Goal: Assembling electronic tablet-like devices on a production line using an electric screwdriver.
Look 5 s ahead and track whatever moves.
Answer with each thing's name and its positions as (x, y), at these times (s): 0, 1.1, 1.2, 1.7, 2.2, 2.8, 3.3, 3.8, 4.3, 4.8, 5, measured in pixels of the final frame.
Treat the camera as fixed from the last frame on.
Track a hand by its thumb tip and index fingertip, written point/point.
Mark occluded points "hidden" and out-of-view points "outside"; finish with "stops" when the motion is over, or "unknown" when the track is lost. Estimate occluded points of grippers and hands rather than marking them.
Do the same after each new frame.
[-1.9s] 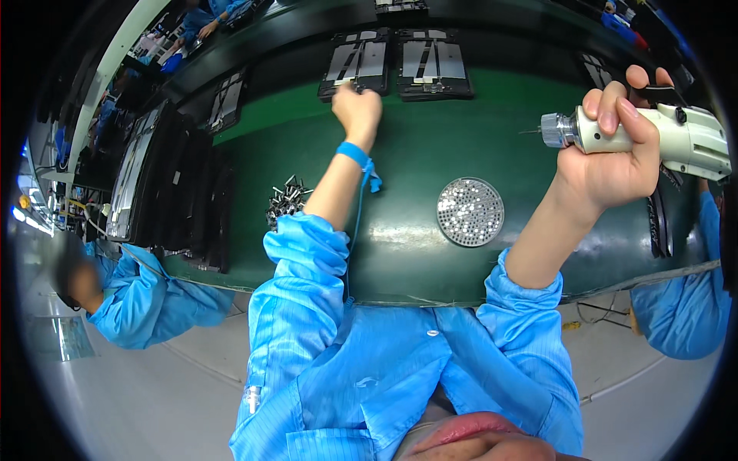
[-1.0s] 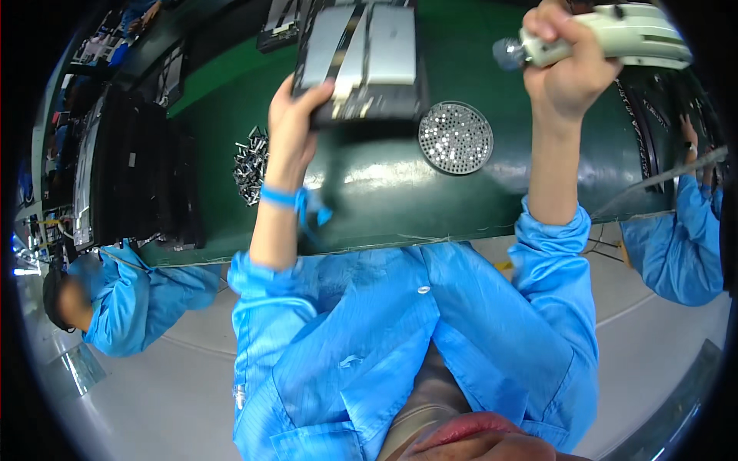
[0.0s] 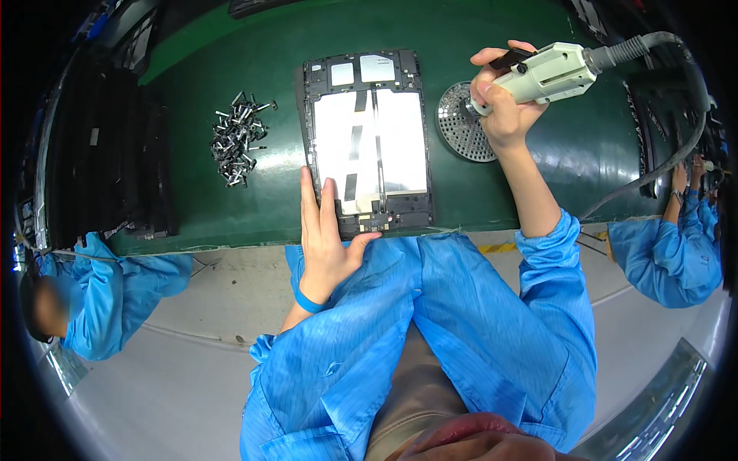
white electric screwdriver: (536, 78) (524, 79) (523, 80) (539, 74) (531, 69) (522, 46) (499, 24) (485, 9) outside (348, 14) (347, 15)
open black tablet with silver battery: (368, 141) (367, 141) (367, 141) (367, 141) (377, 149) (376, 145) (376, 145) (376, 145) (383, 170) (372, 171) (369, 172)
small black and silver component: hidden hidden hidden hidden hidden (272, 100) (310, 65) (322, 66) (332, 89) stops
right hand: (491, 80)/(507, 40) (471, 88)/(486, 39) (469, 90)/(483, 42) (485, 75)/(512, 26) (476, 70)/(508, 14) (461, 46)/outside (438, 28)/outside (420, 21)/outside (302, 35)/outside (306, 42)/outside (307, 43)/outside

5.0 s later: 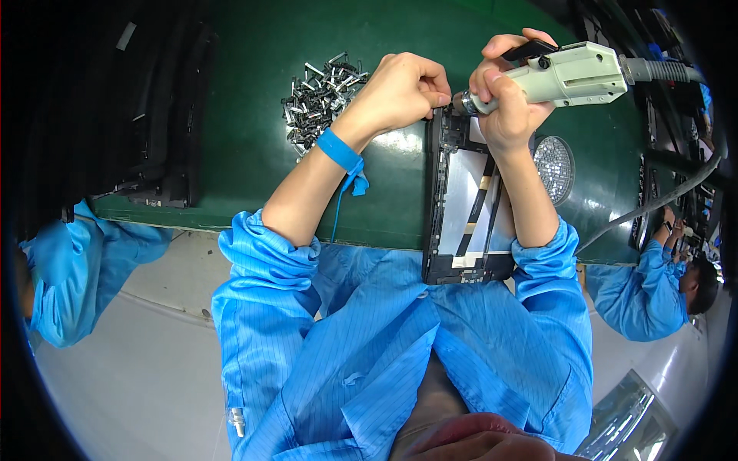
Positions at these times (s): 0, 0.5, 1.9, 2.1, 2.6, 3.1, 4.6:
white electric screwdriver: (551, 80) (551, 87) (691, 178) (701, 210) (707, 227) (703, 229) (613, 169)
open black tablet with silver battery: (468, 198) (469, 198) (500, 157) (502, 53) outside stops
open black tablet with silver battery: (626, 63) (626, 63) (626, 63) (626, 63) (626, 63) (570, 17) (497, 174)
left hand: (442, 97)/(440, 99) (441, 102)/(442, 98) (434, 209)/(407, 174) (417, 62)/(401, 54) (534, 19)/outside (537, 14)/(521, 6) (424, 198)/(420, 169)
right hand: (495, 71)/(522, 28) (483, 74)/(510, 33) (690, 156)/(712, 158) (702, 191)/(718, 193) (709, 209)/(722, 208) (710, 219)/(722, 214) (586, 155)/(608, 137)

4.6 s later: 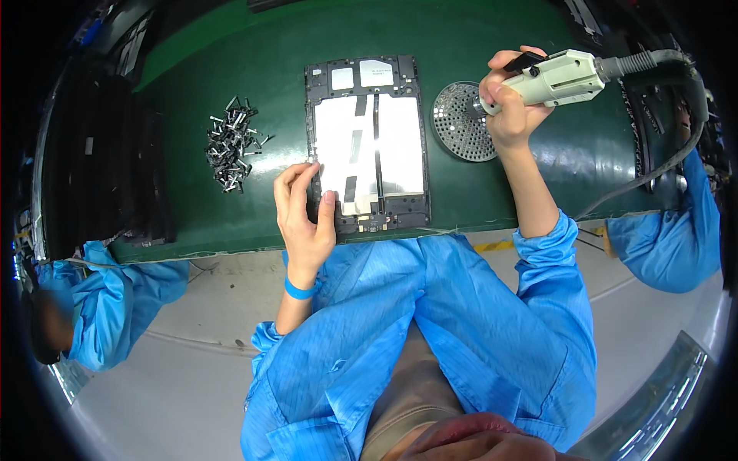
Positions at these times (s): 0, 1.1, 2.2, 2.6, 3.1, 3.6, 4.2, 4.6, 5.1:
white electric screwdriver: (544, 83) (538, 82) (551, 75) (543, 74) (550, 74) (554, 76) (540, 67) (367, 11) (362, 27)
open black tablet with silver battery: (367, 143) (367, 142) (365, 144) (368, 144) (368, 144) (368, 144) (382, 167) (372, 171) (355, 172)
small black and silver component: hidden hidden hidden (268, 137) (295, 79) (321, 64) (326, 89) (332, 90) (335, 91)
left hand: (331, 192)/(317, 166) (338, 194)/(325, 171) (331, 194)/(322, 174) (259, 142)/(256, 134) (284, 81)/(290, 78) (309, 64)/(308, 61) (316, 88)/(318, 86) (321, 92)/(326, 89) (325, 92)/(329, 88)
right hand: (499, 81)/(520, 47) (484, 93)/(497, 44) (496, 64)/(523, 34) (495, 65)/(517, 30) (504, 64)/(524, 34) (511, 68)/(528, 37) (490, 60)/(509, 26) (309, 33)/outside (315, 47)/(324, 6)

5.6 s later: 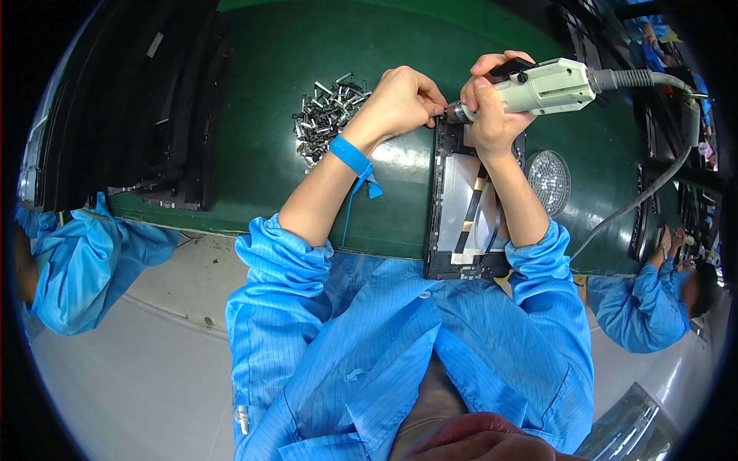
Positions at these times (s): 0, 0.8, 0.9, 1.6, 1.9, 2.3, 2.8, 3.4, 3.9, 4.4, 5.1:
white electric screwdriver: (530, 91) (511, 89) (510, 87) (662, 136) (690, 191) (697, 206) (700, 206) (701, 210) (698, 212) (627, 197) (605, 180)
open black tablet with silver battery: (469, 202) (470, 203) (471, 203) (502, 208) (531, 49) (550, 11) stops
open black tablet with silver battery: (659, 143) (659, 143) (659, 143) (659, 143) (659, 143) (659, 143) (659, 143) (660, 115) (662, 144) (525, 192) (488, 194)
left hand: (436, 109)/(441, 106) (434, 105)/(439, 102) (434, 105)/(439, 102) (431, 255)/(405, 220) (445, 57)/(413, 45) (512, 51)/(495, 30) (525, 33)/(493, 29) (532, 42)/(502, 21) (549, 29)/(544, 25) (435, 199)/(415, 146) (437, 233)/(425, 197)
right hand: (478, 80)/(505, 52) (457, 81)/(479, 55) (455, 81)/(478, 54) (651, 101)/(665, 95) (695, 163)/(703, 165) (702, 181)/(711, 183) (705, 183)/(711, 179) (714, 192)/(718, 186) (716, 205)/(724, 199) (603, 182)/(623, 165) (578, 167)/(599, 152)

